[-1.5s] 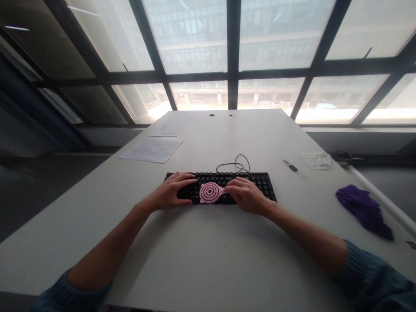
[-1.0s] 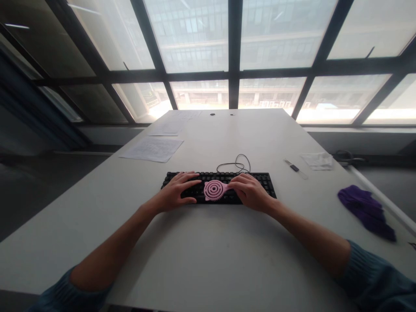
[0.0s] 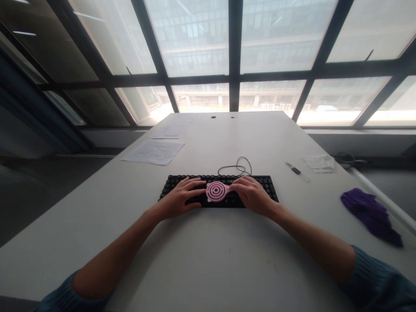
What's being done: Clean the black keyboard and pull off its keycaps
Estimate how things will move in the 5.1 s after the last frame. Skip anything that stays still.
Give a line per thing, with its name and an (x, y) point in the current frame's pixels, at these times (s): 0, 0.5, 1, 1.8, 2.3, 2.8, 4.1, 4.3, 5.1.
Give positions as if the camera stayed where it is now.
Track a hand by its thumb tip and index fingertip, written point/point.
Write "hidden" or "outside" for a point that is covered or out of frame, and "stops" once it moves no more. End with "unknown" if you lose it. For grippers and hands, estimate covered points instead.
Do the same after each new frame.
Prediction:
pink spiral brush: (220, 191) (225, 178) (228, 178) (221, 192) (226, 188) (232, 176) (231, 193) (237, 192) (253, 190)
right hand: (237, 189)/(228, 190) (241, 183)/(234, 182) (242, 182)/(236, 181) (238, 189)/(230, 192) (242, 185)/(235, 187) (247, 178)/(239, 177) (244, 192)/(238, 192) (252, 190)/(244, 190) (267, 193)/(260, 190)

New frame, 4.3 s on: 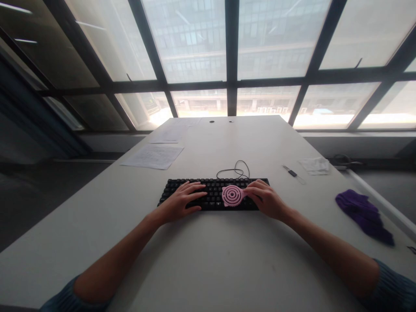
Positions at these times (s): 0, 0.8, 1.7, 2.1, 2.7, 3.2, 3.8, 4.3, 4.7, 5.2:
black keyboard: (215, 194) (215, 194) (215, 194) (215, 194) (215, 194) (215, 194) (215, 194) (219, 194) (223, 195) (228, 198)
pink spiral brush: (235, 195) (252, 193) (257, 181) (263, 180) (266, 191) (268, 191) (262, 192) (261, 191) stops
left hand: (200, 207)/(208, 194) (200, 207)/(208, 194) (200, 206)/(208, 194) (200, 207)/(208, 194) (201, 207)/(209, 194) (201, 207)/(208, 194) (200, 207)/(208, 194) (189, 186)/(191, 180) (194, 191)/(196, 184) (199, 196)/(201, 187)
right hand: (250, 193)/(242, 193) (265, 195)/(257, 193) (266, 187)/(261, 184) (272, 185)/(268, 183) (279, 191)/(274, 191) (281, 190)/(275, 191) (274, 194)/(267, 192) stops

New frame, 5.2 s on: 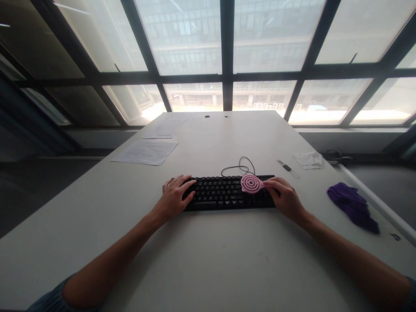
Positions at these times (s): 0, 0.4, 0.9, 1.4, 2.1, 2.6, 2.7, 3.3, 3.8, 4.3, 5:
black keyboard: (222, 192) (222, 193) (251, 199) stops
pink spiral brush: (254, 184) (252, 183) (297, 148) (304, 160) (302, 164) stops
black wire keycap puller: (287, 167) (287, 167) (287, 167) (287, 167) (287, 166) (256, 157) (248, 161) (247, 160) (224, 170) (188, 177) (189, 178)
left hand: (193, 191)/(196, 182) (194, 193)/(203, 188) (195, 193)/(203, 188) (195, 194)/(203, 188) (196, 194)/(203, 188) (180, 178)/(183, 172) (178, 176)/(181, 173) (181, 179)/(184, 179) (194, 191)/(197, 185) (194, 193)/(197, 187) (193, 188)/(197, 190)
right hand: (267, 187)/(261, 185) (264, 186)/(256, 184) (301, 161)/(300, 156) (308, 166)/(308, 164) (284, 168)/(286, 163) (259, 158)/(258, 154) (251, 161)/(250, 160) (249, 159)/(251, 161) (229, 169)/(232, 171) (191, 177)/(192, 180) (192, 179)/(195, 186)

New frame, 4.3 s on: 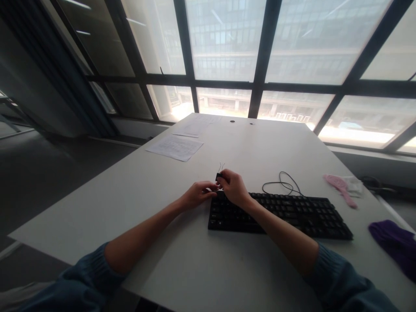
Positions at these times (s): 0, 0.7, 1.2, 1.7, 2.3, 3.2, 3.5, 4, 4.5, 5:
right hand: (217, 178)/(217, 181) (218, 180)/(219, 187) (217, 183)/(221, 191) (215, 188)/(218, 193) (216, 186)/(222, 193) (216, 187)/(219, 194) (216, 187)/(222, 194) (218, 181)/(222, 189) stops

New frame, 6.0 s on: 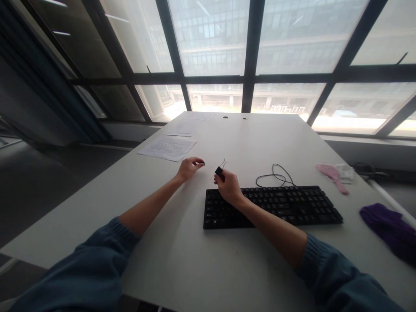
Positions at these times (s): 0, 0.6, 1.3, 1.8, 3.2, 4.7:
black keycap: (203, 165) (211, 151) stops
left hand: (203, 164)/(204, 163) (210, 152)/(210, 148) (210, 152)/(210, 147) (207, 152)/(207, 148) (217, 189)/(221, 187) (216, 190)/(219, 191)
right hand: (216, 176)/(215, 180) (215, 177)/(215, 181) (215, 177)/(215, 181) (215, 176)/(215, 180) (222, 184)/(220, 186) (222, 184)/(220, 184)

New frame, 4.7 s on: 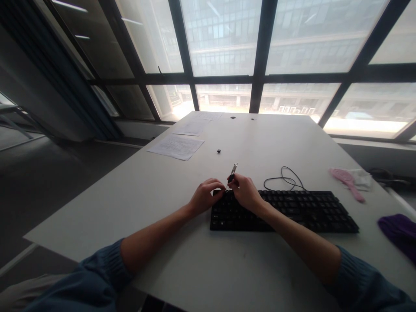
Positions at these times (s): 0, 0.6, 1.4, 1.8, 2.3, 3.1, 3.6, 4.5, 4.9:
black wire keycap puller: (231, 178) (228, 179) (228, 185) (228, 183) (229, 186) (232, 182) (232, 181) (239, 173) (239, 172)
black keycap: hidden hidden hidden hidden hidden hidden (225, 187) (221, 171) (223, 157)
left hand: (223, 190)/(226, 191) (222, 188)/(225, 189) (226, 191)/(228, 190) (225, 189)/(229, 186) (229, 193)/(230, 191) (227, 191)/(229, 190) (228, 190)/(229, 185) (221, 172)/(221, 169) (222, 156)/(223, 154)
right hand: (230, 184)/(228, 184) (229, 185)/(229, 189) (228, 189)/(229, 193) (226, 187)/(228, 191) (226, 188)/(228, 193) (226, 184)/(228, 189) (227, 184)/(228, 189) (233, 174)/(233, 179) (233, 175)/(233, 180)

